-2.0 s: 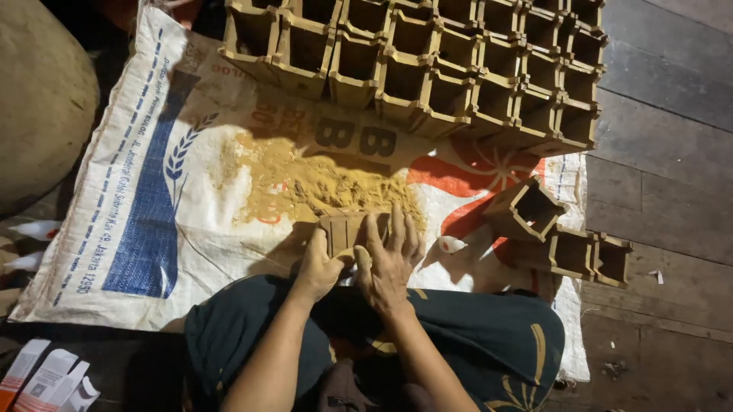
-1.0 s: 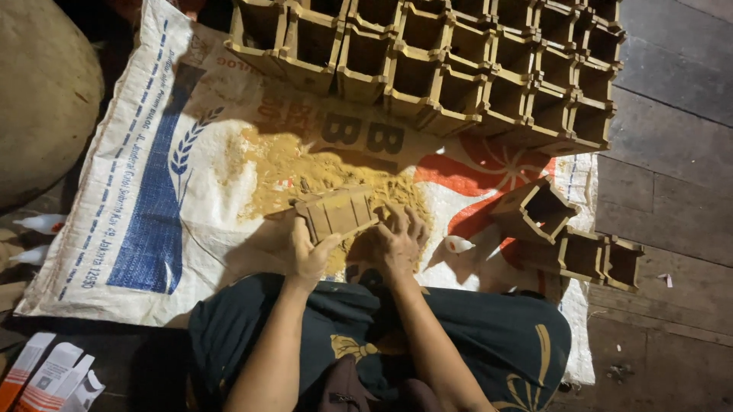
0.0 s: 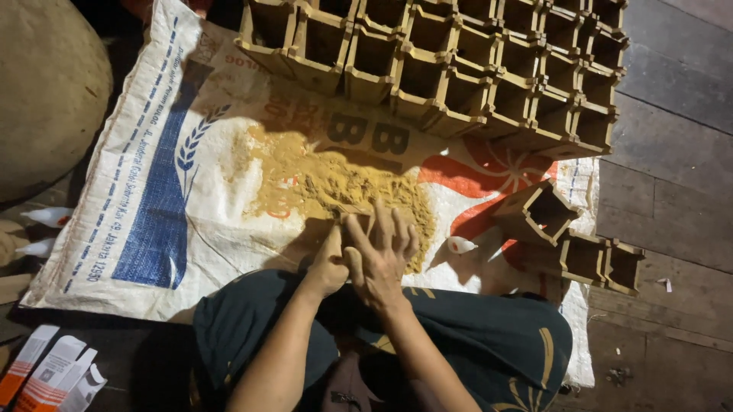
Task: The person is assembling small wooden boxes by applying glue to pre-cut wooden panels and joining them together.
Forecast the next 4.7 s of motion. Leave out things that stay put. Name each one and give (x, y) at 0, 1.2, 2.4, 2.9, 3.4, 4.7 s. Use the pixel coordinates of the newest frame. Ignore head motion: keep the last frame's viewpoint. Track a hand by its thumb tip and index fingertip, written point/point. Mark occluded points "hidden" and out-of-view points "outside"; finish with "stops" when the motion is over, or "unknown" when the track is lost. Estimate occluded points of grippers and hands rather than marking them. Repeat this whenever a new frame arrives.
left hand: (357, 256)/(351, 218) (357, 258)/(345, 243) (364, 257)/(349, 235) (359, 255)/(346, 230) (342, 246)/(330, 224) (353, 258)/(343, 230)
right hand: (346, 250)/(347, 216) (360, 253)/(360, 224) (428, 222)/(432, 209) (411, 217)/(418, 200) (398, 229)/(396, 228) (389, 245)/(390, 247)

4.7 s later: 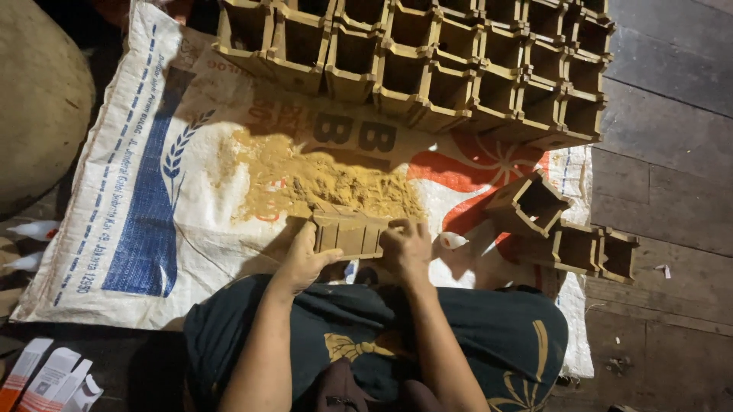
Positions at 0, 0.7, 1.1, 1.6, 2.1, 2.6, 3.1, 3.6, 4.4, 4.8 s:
small grooved wooden box: (349, 233) (351, 237) (352, 237) (346, 232) (343, 228) (350, 231) (350, 234) (325, 214) (349, 234) (348, 232)
left hand: (344, 255)/(332, 227) (348, 259)/(338, 235) (346, 258)/(336, 234) (349, 254)/(339, 228) (350, 248)/(340, 220) (345, 252)/(331, 225) (351, 256)/(338, 228) (324, 234)/(306, 211) (341, 257)/(332, 228) (344, 254)/(334, 224)
right hand: (382, 241)/(382, 243) (380, 229)/(386, 223) (384, 225)/(394, 206) (349, 250)/(350, 226) (363, 241)/(359, 223) (399, 228)/(402, 231) (372, 227)/(381, 212) (366, 238)/(368, 228) (388, 224)/(391, 215) (390, 235)/(388, 224)

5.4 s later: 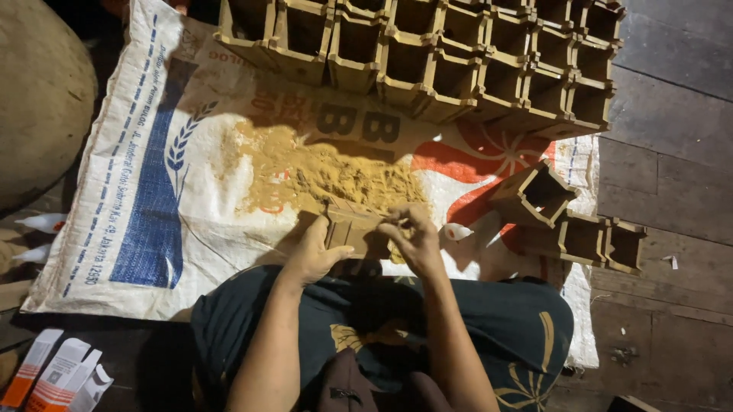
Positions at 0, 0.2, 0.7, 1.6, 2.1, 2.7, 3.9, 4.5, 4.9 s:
small grooved wooden box: (356, 231) (355, 230) (357, 230) (349, 218) (354, 226) (357, 227) (364, 233) (377, 254) (375, 287)
left hand: (356, 253)/(346, 224) (352, 253)/(342, 226) (353, 251)/(343, 225) (349, 239)/(328, 223) (355, 248)/(340, 223) (356, 246)/(343, 223) (363, 256)/(351, 233) (381, 277)/(363, 246) (356, 287)/(347, 258)
right hand: (376, 227)/(388, 220) (390, 213)/(395, 209) (396, 213)/(405, 200) (390, 229)/(396, 221) (400, 221)/(404, 219) (407, 218)/(404, 217) (407, 234)/(414, 211) (444, 275)/(461, 256) (446, 235)/(453, 233)

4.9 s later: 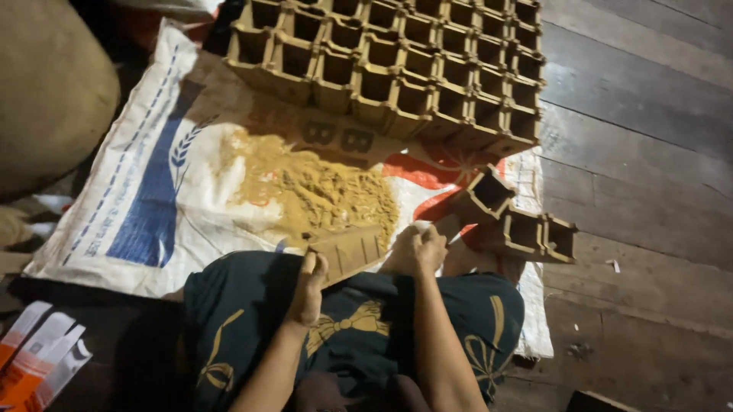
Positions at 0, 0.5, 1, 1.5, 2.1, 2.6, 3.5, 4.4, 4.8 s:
small white glue bottle: (424, 230) (373, 250) (350, 253) (349, 250) (348, 252) (348, 254) (349, 251) (357, 251) (364, 253)
left hand: (329, 245)/(324, 234) (316, 241)/(329, 235) (314, 228)/(337, 221) (316, 232)/(344, 225) (316, 228)/(357, 237) (313, 226)/(342, 223) (319, 228)/(343, 223) (327, 245)/(343, 241) (319, 237)/(339, 259)
right hand: (416, 235)/(422, 234) (369, 256)/(377, 243) (349, 259)/(355, 247) (349, 256)/(353, 244) (348, 256)/(351, 248) (348, 257)/(351, 249) (351, 256)/(352, 247) (357, 255)/(360, 249) (363, 257)/(367, 248)

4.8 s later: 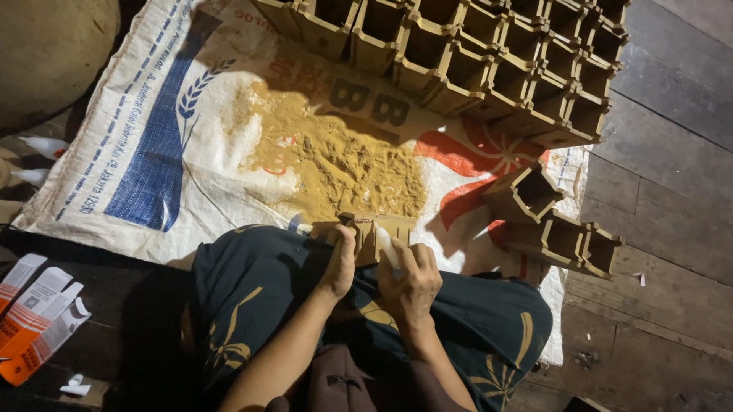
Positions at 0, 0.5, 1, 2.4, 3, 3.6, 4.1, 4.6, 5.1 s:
small grooved wooden box: (377, 237) (376, 238) (374, 237) (374, 238) (377, 238) (373, 238) (373, 238) (373, 229) (270, 149)
small white glue bottle: (388, 248) (393, 248) (400, 249) (418, 250) (427, 246) (429, 244) (430, 250) (442, 238) (451, 228)
left hand: (340, 224)/(358, 248) (345, 225)/(363, 214) (341, 228)/(354, 218) (338, 232)/(347, 220) (340, 226)/(356, 212) (338, 226)/(345, 217) (333, 230)/(339, 219) (359, 220)/(358, 209) (287, 168)/(272, 147)
right hand: (387, 252)/(393, 244) (393, 251)/(399, 244) (397, 252)/(404, 242) (414, 253)/(422, 244) (422, 251)/(433, 241) (422, 250)/(433, 241) (423, 251)/(430, 244) (436, 245)/(451, 238) (447, 233)/(459, 225)

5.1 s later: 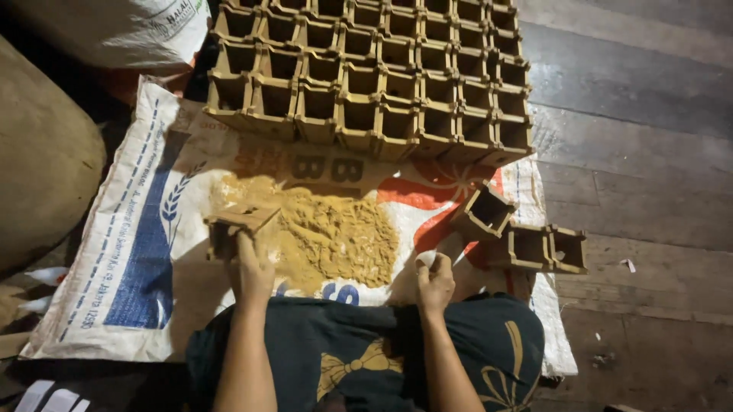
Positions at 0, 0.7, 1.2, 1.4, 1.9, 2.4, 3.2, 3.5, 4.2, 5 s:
small grooved wooden box: (243, 229) (267, 227) (279, 225) (290, 230) (290, 230) (303, 237) (309, 242) (310, 242) (310, 243) (303, 238)
left hand: (261, 242)/(244, 227) (253, 232)/(253, 221) (251, 215)/(251, 216) (263, 222)/(264, 218) (260, 219)/(264, 218) (274, 226)/(278, 222) (290, 231)/(299, 228) (293, 229)/(302, 237) (280, 228)/(292, 221) (275, 219)/(284, 219)
right hand: (424, 266)/(433, 255) (399, 267)/(398, 252) (359, 274)/(375, 247) (346, 268)/(361, 241) (346, 257)/(346, 253) (329, 252)/(333, 246) (329, 261)/(343, 244) (324, 264)/(342, 245) (320, 263)/(343, 243) (330, 246)/(343, 235)

